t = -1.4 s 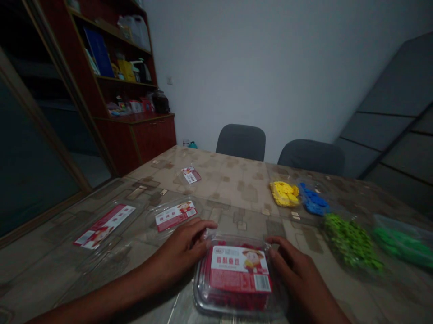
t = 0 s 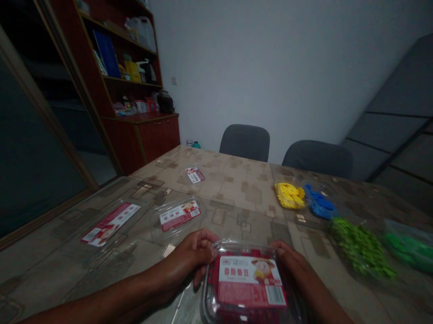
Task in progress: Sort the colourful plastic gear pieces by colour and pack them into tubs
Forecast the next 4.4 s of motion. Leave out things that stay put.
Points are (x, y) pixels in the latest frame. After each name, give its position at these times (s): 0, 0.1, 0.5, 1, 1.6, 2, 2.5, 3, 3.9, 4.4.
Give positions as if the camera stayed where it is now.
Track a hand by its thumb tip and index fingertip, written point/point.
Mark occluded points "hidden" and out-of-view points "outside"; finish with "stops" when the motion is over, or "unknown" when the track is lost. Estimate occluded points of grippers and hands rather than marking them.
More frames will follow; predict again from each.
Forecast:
clear tub of red gear pieces: (249, 297) (251, 299) (252, 299) (254, 300) (253, 302) (252, 298) (251, 299) (250, 296) (245, 294) (241, 292)
clear lid with pink and white cartoon label: (250, 283) (253, 286) (253, 285) (255, 287) (250, 284) (250, 282) (248, 283) (249, 281) (244, 276) (241, 275)
left hand: (223, 252)/(218, 248) (223, 254)/(218, 251) (223, 256)/(219, 251) (225, 256)/(221, 255) (234, 316)/(245, 255) outside/(250, 267) outside/(253, 278) outside/(258, 278) (230, 308)/(247, 286) (232, 316)/(246, 260)
right hand: (275, 244)/(271, 259) (275, 245)/(275, 263) (274, 244)/(273, 262) (274, 244)/(274, 262) (269, 246)/(270, 260) (274, 260)/(263, 254) (284, 286)/(271, 266) unknown

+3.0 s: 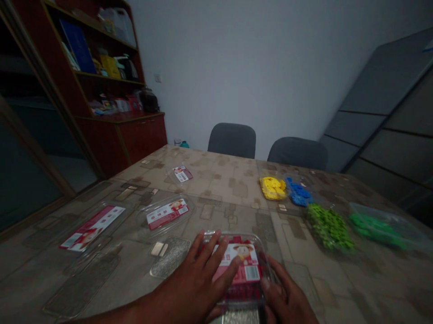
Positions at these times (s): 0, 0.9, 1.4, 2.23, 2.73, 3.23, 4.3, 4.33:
clear tub of red gear pieces: (234, 279) (229, 277) (225, 276) (225, 264) (310, 288) outside outside outside
clear lid with pink and white cartoon label: (232, 265) (227, 261) (225, 260) (226, 251) (311, 277) outside outside outside
left hand: (216, 308)/(241, 262) (218, 294)/(232, 271) (219, 299)/(230, 247) (212, 286)/(226, 237) (297, 288)/(302, 266) outside/(428, 309) (278, 299)/(280, 294) (267, 295)/(268, 292)

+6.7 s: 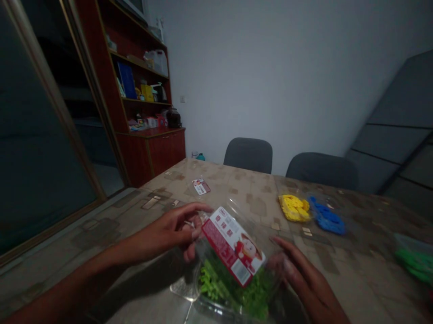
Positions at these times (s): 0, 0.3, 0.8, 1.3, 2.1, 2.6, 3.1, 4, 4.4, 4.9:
clear lid with red and white label: (233, 247) (238, 252) (252, 244) (240, 208) (223, 212) (223, 212) (223, 212) (223, 209) (223, 206) (223, 206)
clear lid with red and white label: (193, 229) (193, 229) (193, 229) (193, 229) (193, 229) (191, 230) (186, 234) stops
left hand: (204, 228)/(212, 212) (210, 239)/(216, 221) (183, 203)/(186, 199) (193, 196)/(194, 190) (194, 193)/(193, 189) (188, 221)/(185, 221) (183, 217)/(183, 217) (200, 184)/(198, 179) unknown
right hand: (284, 256)/(268, 241) (283, 245)/(264, 239) (282, 229)/(275, 227) (259, 200)/(253, 204) (245, 211)/(242, 209) (250, 223)/(248, 225) (248, 228)/(246, 231) (244, 232)/(239, 228) (243, 231)/(239, 232) (251, 224)/(247, 226)

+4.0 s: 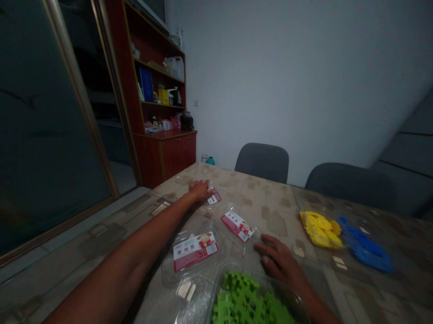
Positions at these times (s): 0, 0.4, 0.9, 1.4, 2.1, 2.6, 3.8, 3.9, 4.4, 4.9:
clear tub of lime green gear pieces: (254, 303) (254, 303) (254, 303) (254, 303) (254, 303) (254, 303) outside outside outside outside
clear lid with maroon and white label: (212, 194) (211, 197) (209, 199) (207, 204) (214, 197) (275, 294) outside outside outside outside
right hand: (262, 256)/(255, 248) (263, 256)/(256, 255) (272, 248)/(265, 249) (272, 253)/(266, 254) (286, 240)/(274, 232) (311, 270)/(293, 257) (326, 311)/(306, 305) (322, 311)/(304, 305) (324, 308)/outside (315, 308)/outside

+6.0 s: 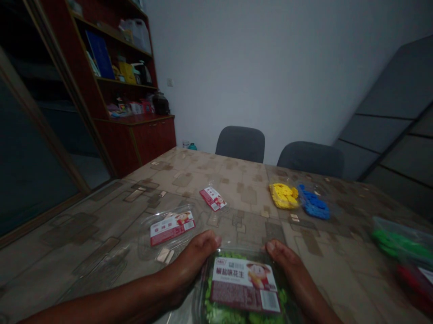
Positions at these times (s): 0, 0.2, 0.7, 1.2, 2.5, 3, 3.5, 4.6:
clear tub of lime green gear pieces: (244, 299) (245, 301) (247, 302) (248, 306) (243, 302) (248, 304) stops
clear lid with maroon and white label: (244, 284) (244, 286) (245, 288) (246, 288) (240, 262) (246, 276) (248, 291) (247, 290)
left hand: (225, 238)/(213, 252) (225, 236)/(221, 244) outside/(246, 252) outside/(250, 260) outside/(244, 246) outside/(252, 263) outside/(256, 279) outside
right hand: (266, 243)/(270, 260) (265, 242)/(270, 259) (264, 243)/(270, 259) (265, 242)/(269, 257) (262, 318)/(257, 316) (296, 253)/(285, 264) unknown

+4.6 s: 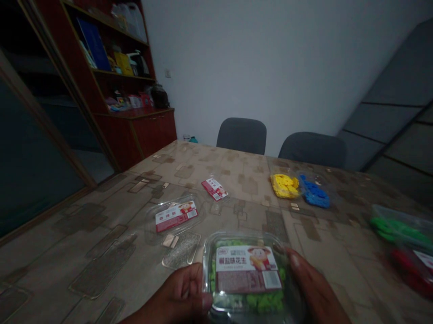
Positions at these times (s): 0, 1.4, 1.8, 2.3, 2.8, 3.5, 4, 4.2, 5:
clear tub of lime green gear pieces: (248, 283) (247, 278) (246, 279) (248, 276) (247, 276) (246, 276) (245, 274) (248, 276) (252, 288)
clear lid with maroon and white label: (247, 269) (246, 266) (247, 266) (249, 265) (249, 264) (247, 265) (246, 264) (249, 266) (252, 279)
left hand: (215, 300)/(217, 297) (218, 232)/(209, 241) (220, 233)/(212, 240) (223, 234)/(213, 239) (220, 232)/(214, 241) (218, 228)/(212, 241) (217, 228)/(211, 242) (220, 229)/(214, 242) (220, 240)/(214, 250)

